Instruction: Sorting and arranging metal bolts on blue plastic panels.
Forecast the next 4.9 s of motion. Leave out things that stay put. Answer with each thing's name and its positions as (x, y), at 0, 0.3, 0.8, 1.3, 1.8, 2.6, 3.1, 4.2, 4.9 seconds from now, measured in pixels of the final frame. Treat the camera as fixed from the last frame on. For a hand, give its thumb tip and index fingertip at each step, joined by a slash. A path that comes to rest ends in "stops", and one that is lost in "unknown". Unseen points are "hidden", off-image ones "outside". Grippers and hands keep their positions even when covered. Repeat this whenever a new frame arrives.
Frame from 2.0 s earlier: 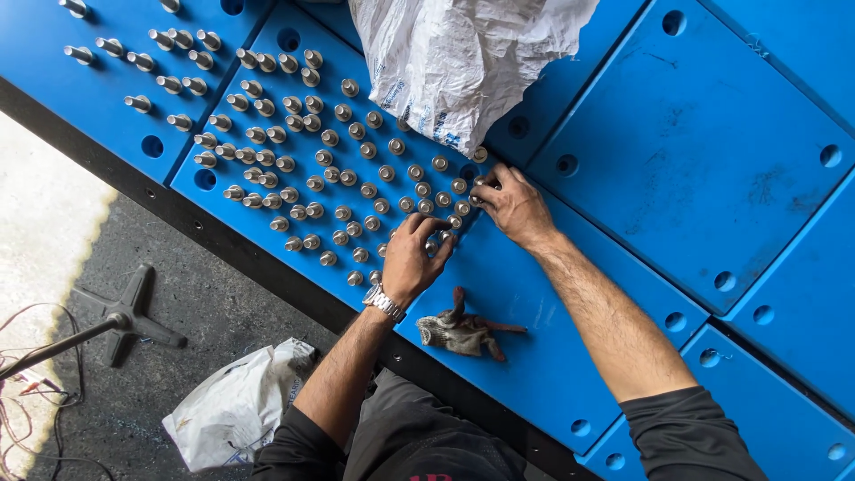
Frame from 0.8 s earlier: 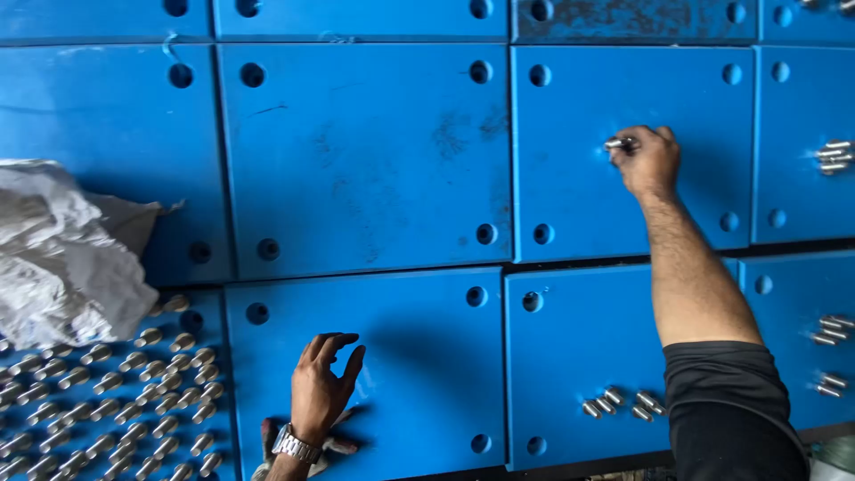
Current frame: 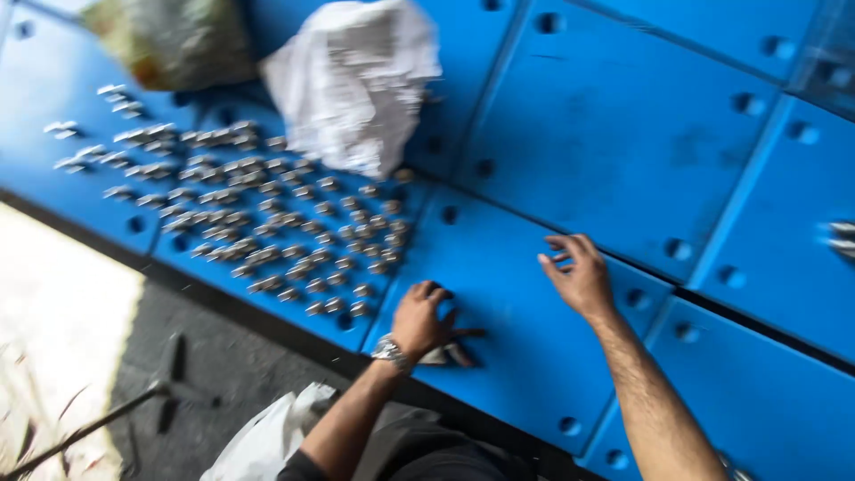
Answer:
bunch of steel bolts: hidden hidden hidden (402, 210) (392, 207) (492, 285) (662, 394) outside outside
pair of steel bolts: hidden hidden hidden hidden hidden (382, 255) (377, 277) outside outside
left hand: (454, 311)/(449, 296) (412, 293)/(404, 279) (372, 276)/(367, 266) (375, 269)/(370, 259) (373, 263)/(366, 252) (395, 264)/(401, 254) (374, 282)/(384, 272) outside (519, 304)/(508, 278)
right hand: (546, 258)/(552, 241) (421, 222)/(408, 188) (421, 197)/(412, 184) (412, 230)/(385, 198) (399, 220)/(390, 212) (498, 295)/(492, 278) (641, 397)/(651, 378) outside unknown

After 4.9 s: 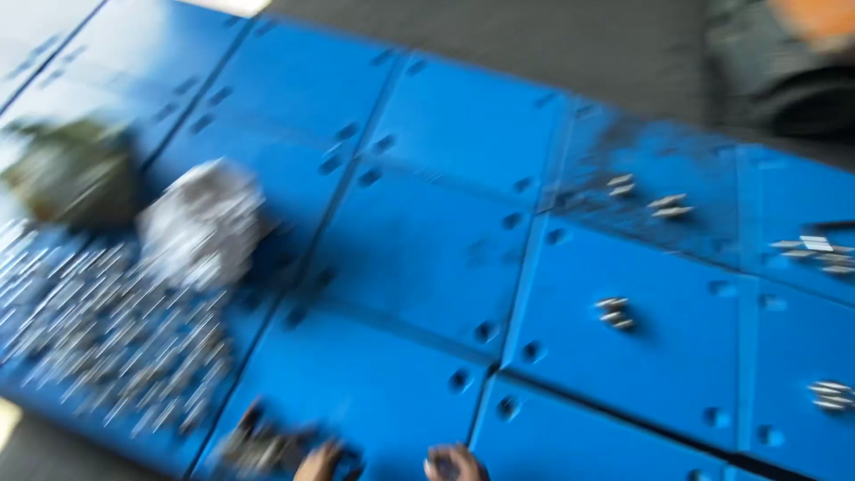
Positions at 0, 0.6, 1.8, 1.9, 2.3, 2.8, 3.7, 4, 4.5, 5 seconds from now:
bunch of steel bolts: hidden (228, 391) (228, 391) (211, 397) (220, 389) (224, 383) (439, 266) (438, 263) (441, 251) (432, 261)
left hand: (366, 439)/(355, 412) (198, 476)/(192, 455) (168, 464)/(168, 449) (169, 470)/(170, 460) (178, 474)/(181, 460) (191, 476)/(191, 464) (222, 458)/(226, 449) (229, 454)/(232, 445) (229, 465)/(229, 457) (226, 465)/(225, 457)

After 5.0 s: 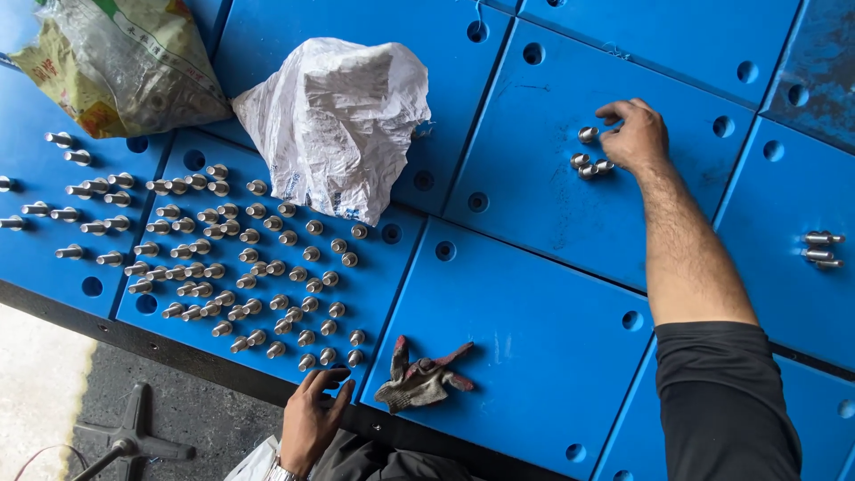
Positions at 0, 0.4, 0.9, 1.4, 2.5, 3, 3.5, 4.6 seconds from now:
bunch of steel bolts: hidden hidden hidden hidden (335, 264) (337, 265) (381, 290) (757, 6)
pair of steel bolts: hidden hidden hidden hidden hidden (296, 275) (329, 250) outside
white woven sack: (337, 126) (337, 126) (337, 126) (357, 109) (387, 186) stops
left hand: (353, 386)/(346, 374) (343, 365)/(338, 351) (308, 308)/(301, 295) (271, 302)/(270, 289) (275, 299)/(276, 287) (284, 282)/(283, 263) (315, 269)/(322, 259) outside
right hand: (611, 129)/(600, 119) (595, 125)/(599, 101) (375, 232)/(367, 198) (370, 209)/(376, 185) (340, 290)/(328, 254) (331, 278)/(331, 266) (374, 291)/(377, 278) (735, 18)/(755, 2)

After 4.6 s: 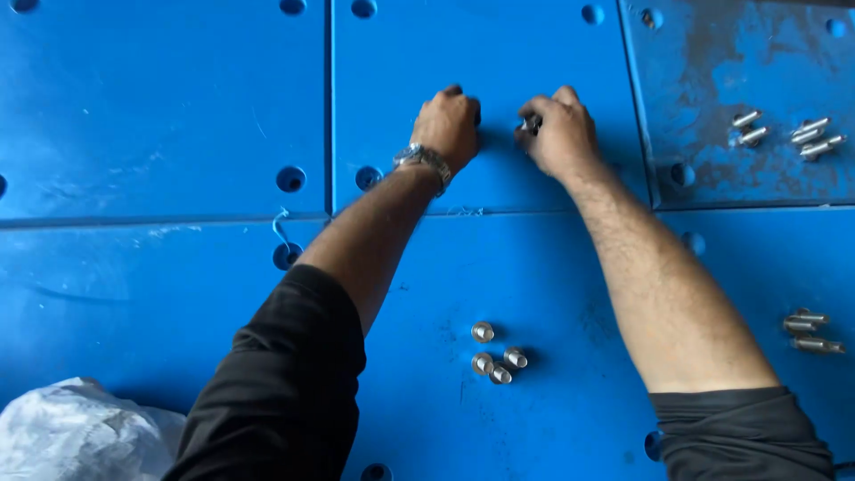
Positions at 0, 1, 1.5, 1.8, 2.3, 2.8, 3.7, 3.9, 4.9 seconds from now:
pair of steel bolts: (474, 118) (350, 369) hidden hidden hidden hidden hidden hidden hidden
left hand: (467, 131)/(473, 120) outside outside outside outside outside outside outside outside
right hand: (518, 140)/(527, 122) outside outside outside outside outside outside outside outside

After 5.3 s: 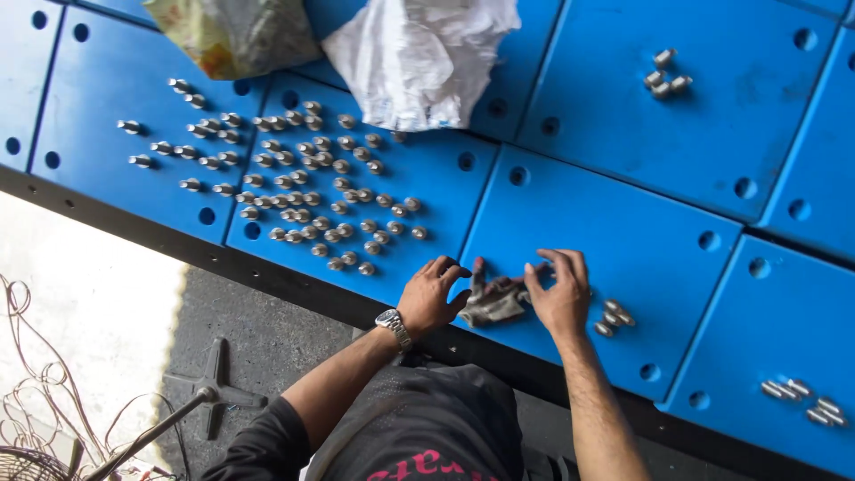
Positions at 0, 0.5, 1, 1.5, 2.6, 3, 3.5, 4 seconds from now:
pair of steel bolts: (571, 278) (538, 284) stops
bunch of steel bolts: hidden (414, 217) (406, 228) (400, 226) (404, 220) (396, 219) (397, 223) (455, 175)
left hand: (467, 294)/(466, 272) (303, 214)/(302, 197) (307, 232)/(311, 221) (319, 220)/(322, 209) (327, 215)/(328, 207) (328, 214)/(330, 207) (340, 120)/(342, 114) (360, 53)/(357, 29)
right hand: (531, 266)/(545, 251) (408, 244)/(424, 197) (393, 243)/(409, 208) (389, 232)/(397, 216) (404, 236)/(404, 205) (388, 232)/(392, 212) (390, 224)/(396, 214) (455, 177)/(468, 162)

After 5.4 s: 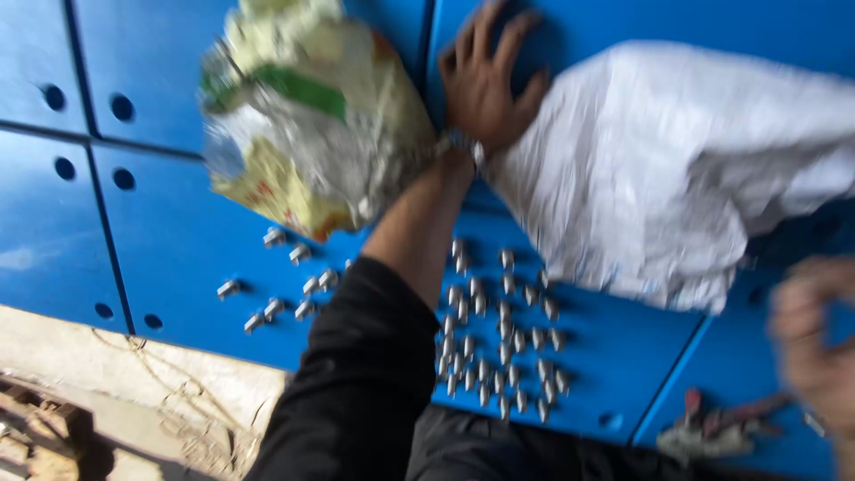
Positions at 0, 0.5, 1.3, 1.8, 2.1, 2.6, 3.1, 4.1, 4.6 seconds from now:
bunch of steel bolts: hidden (554, 308) (737, 121) outside outside hidden hidden hidden hidden
bunch of steel bolts: hidden hidden hidden hidden hidden hidden (545, 383) (540, 381) outside
pair of steel bolts: hidden hidden hidden hidden hidden hidden (518, 375) (496, 376) (492, 411)
white woven sack: (668, 167) (668, 167) (672, 198) (695, 272) stops
right hand: (801, 288)/(803, 274) (549, 316)/(574, 294) (581, 317)/(563, 292) outside outside (681, 306)/(694, 283) (553, 421)/(554, 377) (528, 380)/(534, 367) (846, 256)/outside

